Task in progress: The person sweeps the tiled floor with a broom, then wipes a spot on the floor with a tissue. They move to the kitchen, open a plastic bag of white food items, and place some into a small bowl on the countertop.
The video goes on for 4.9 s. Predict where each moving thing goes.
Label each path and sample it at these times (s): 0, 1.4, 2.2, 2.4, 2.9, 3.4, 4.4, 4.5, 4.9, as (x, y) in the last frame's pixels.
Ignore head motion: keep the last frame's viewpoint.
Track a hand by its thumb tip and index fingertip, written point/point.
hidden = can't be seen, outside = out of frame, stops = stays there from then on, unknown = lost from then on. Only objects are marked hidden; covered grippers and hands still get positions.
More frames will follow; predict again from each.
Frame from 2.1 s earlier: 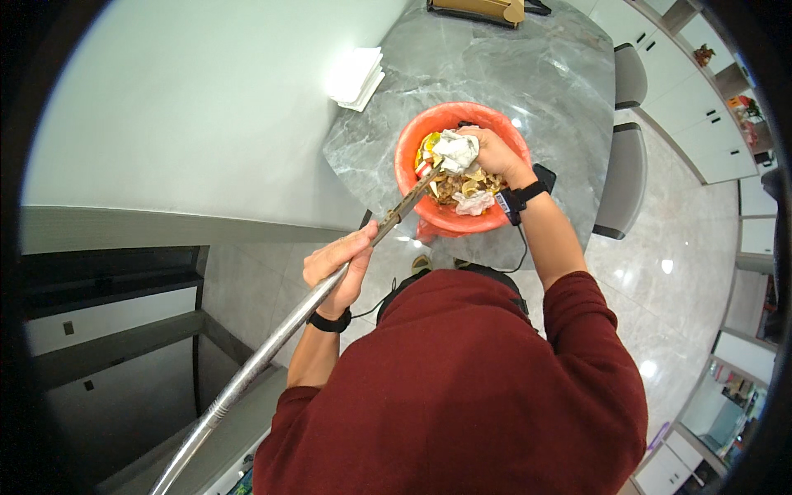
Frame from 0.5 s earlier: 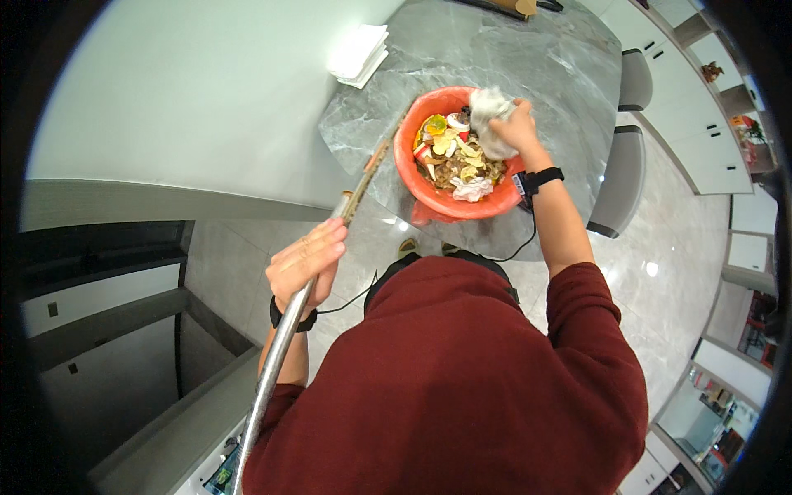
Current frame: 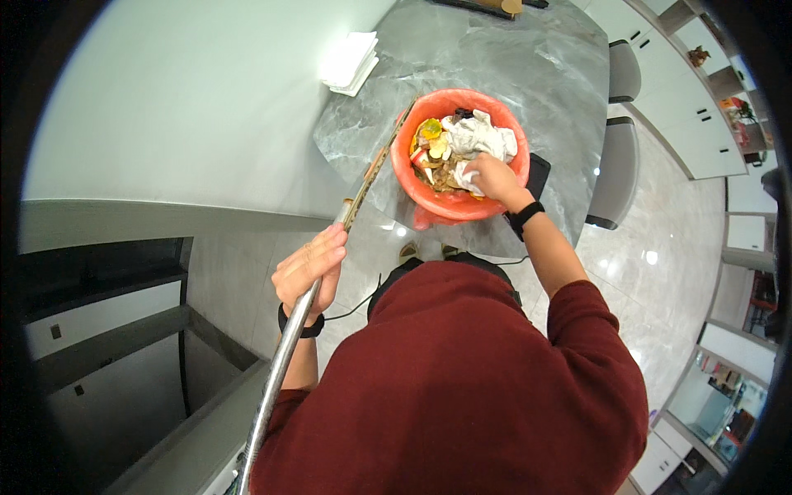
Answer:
long metal floor squeegee with orange collar: (297, 319) (284, 264) (314, 163) (280, 187) (349, 290) (612, 419) (700, 365) (703, 363) (717, 353)
crumpled white tissue: (467, 177) (504, 151) (473, 159) (472, 149) (618, 267) (660, 416) (712, 392) (719, 392) (724, 377)
left hand: (336, 250)/(340, 246) (330, 208)/(333, 207) (311, 161)/(316, 150) (311, 160)/(316, 153) (418, 224)/(427, 218) (632, 396)/(635, 398) (693, 378)/(700, 381) (698, 373)/(705, 376) (711, 353)/(720, 349)
right hand: (473, 175)/(466, 174) (510, 141)/(505, 125) (448, 152)/(452, 134) (466, 148)/(461, 137) (586, 218)/(577, 205) (647, 386)/(649, 378) (698, 383)/(700, 376) (704, 379)/(706, 371) (710, 369)/(712, 363)

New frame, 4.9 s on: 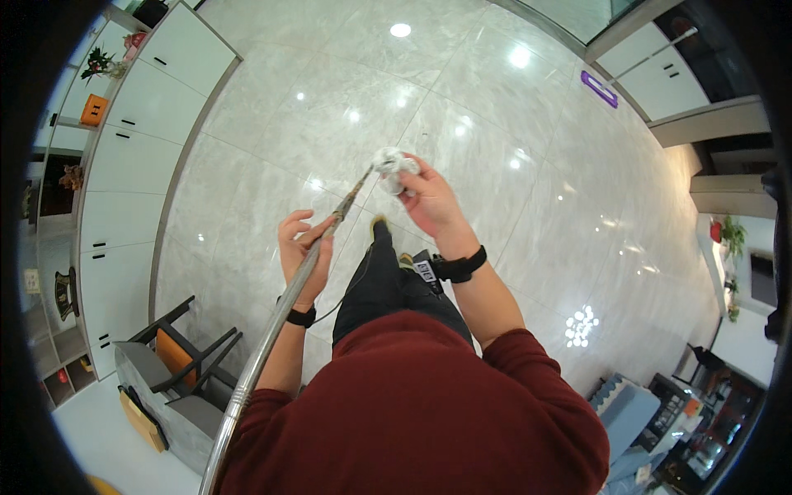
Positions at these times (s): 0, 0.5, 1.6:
long metal floor squeegee with orange collar: (282, 314) (300, 143) (296, 151)
crumpled white tissue: (395, 170) (497, 124) (448, 127)
left hand: (328, 239)/(308, 222) (327, 115)/(313, 101) (295, 155)/(294, 152)
right hand: (402, 175)/(396, 154) (503, 122)/(500, 120) (449, 129)/(451, 126)

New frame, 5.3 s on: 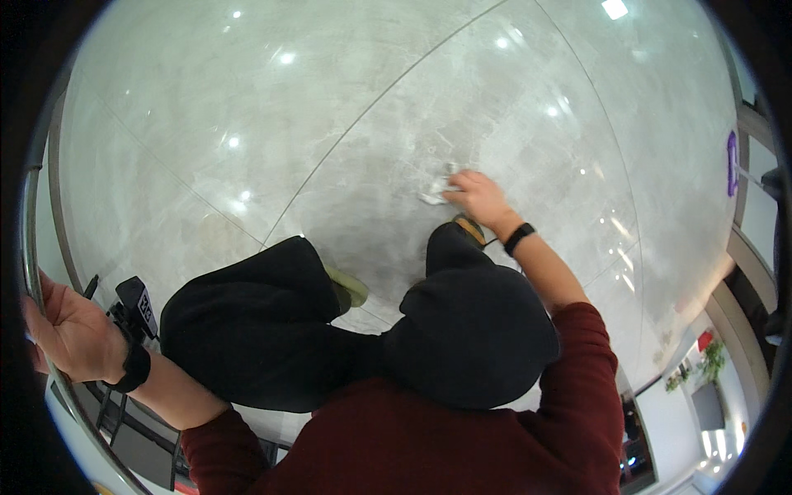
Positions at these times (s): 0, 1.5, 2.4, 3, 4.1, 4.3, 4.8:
long metal floor squeegee with orange collar: (33, 285) outside outside outside outside outside outside
crumpled white tissue: (439, 186) hidden hidden outside hidden hidden hidden

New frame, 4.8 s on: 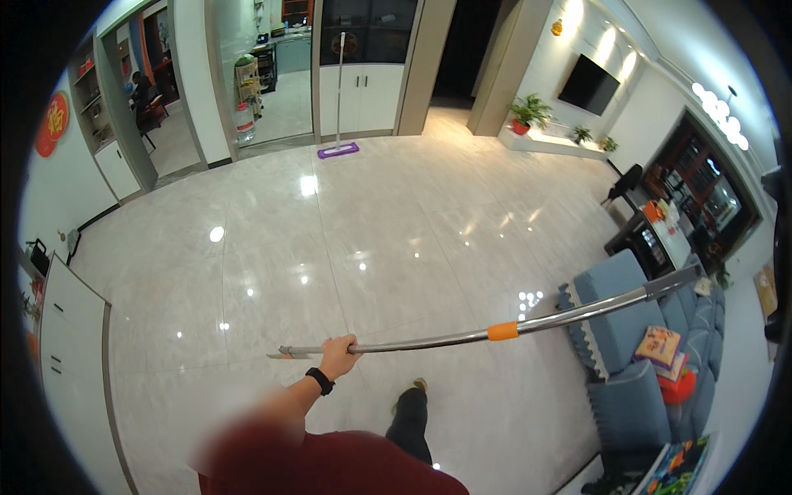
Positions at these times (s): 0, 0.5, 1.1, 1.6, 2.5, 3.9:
long metal floor squeegee with orange collar: (485, 334) (444, 208) (447, 118) (473, 97) (502, 65) (490, 65)
left hand: (361, 351)/(352, 351) (377, 260)/(369, 265) (426, 151)/(419, 158) (452, 115)/(449, 117) (468, 74)/(465, 72) (438, 25)/(430, 24)
right hand: (499, 461)/(503, 461) (529, 285)/(533, 281) (517, 252)/(518, 256) (516, 148)/(517, 144) (497, 57)/(498, 61) (485, 64)/(486, 66)

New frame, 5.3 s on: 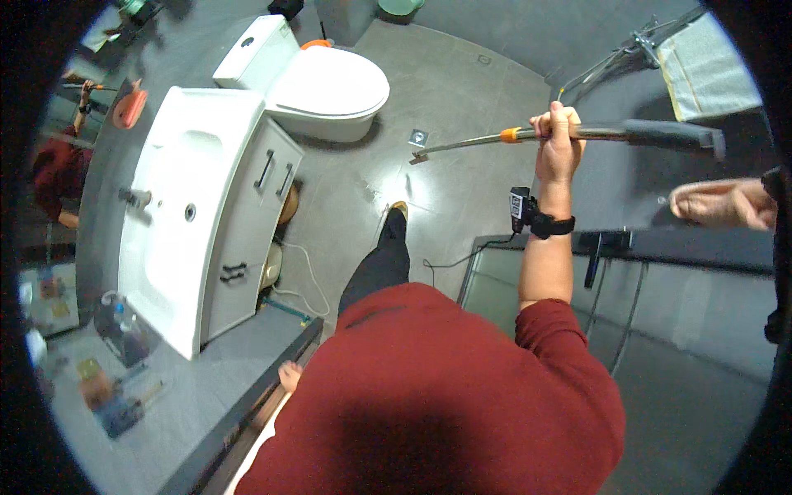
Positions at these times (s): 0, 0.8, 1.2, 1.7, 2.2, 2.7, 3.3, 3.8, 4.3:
long metal floor squeegee with orange collar: (526, 134) (521, 76) (501, 31) outside (453, 5) (472, 4) (486, 19) (470, 29) (485, 11)
left hand: (281, 361)/(286, 361) (348, 23)/(353, 28) (337, 36)/(342, 40) (333, 1)/(338, 5) (376, 23)/(380, 27) (463, 33)/(464, 37) (490, 65)/(487, 67) (500, 79)/(497, 81) (471, 54)/(471, 57)
right hand: (552, 105)/(550, 124) (506, 64)/(511, 73) (511, 36)/(504, 31) (463, 5)/(461, 7) (480, 11)/(476, 14) (503, 7)/(495, 8) (526, 12)/(515, 13) (510, 27)/(498, 26) (527, 17)/(518, 15)

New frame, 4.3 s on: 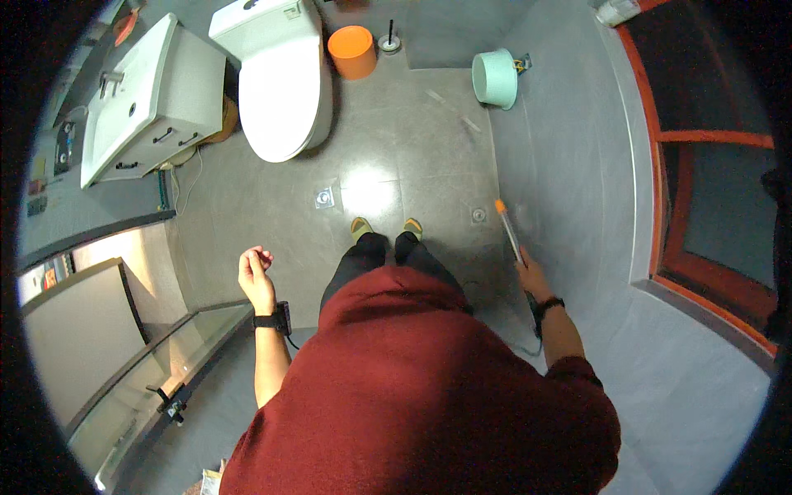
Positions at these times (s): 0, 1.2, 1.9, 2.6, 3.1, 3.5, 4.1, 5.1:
long metal floor squeegee with orange collar: (497, 202) (380, 287) (403, 292) (266, 189) (173, 189) (164, 118) (215, 51) hidden
dark-framed frosted glass door: (155, 384) (155, 384) (155, 384) (155, 384) (155, 384) (155, 384) (155, 384) (161, 400)
left hand: (249, 252)/(260, 250) (242, 154)/(250, 162) (235, 148)/(245, 153) (280, 192)/(282, 178) (196, 261)/(192, 254) (184, 310)/(180, 307) (189, 351)/(187, 352) (179, 382)/(181, 391)
right hand: (517, 264)/(521, 248) (351, 345)/(366, 334) (377, 315)/(382, 311) (249, 190)/(236, 184) (172, 176)/(175, 176) (155, 70)/(168, 77) (200, 3)/(210, 4) (102, 200)/(98, 202)

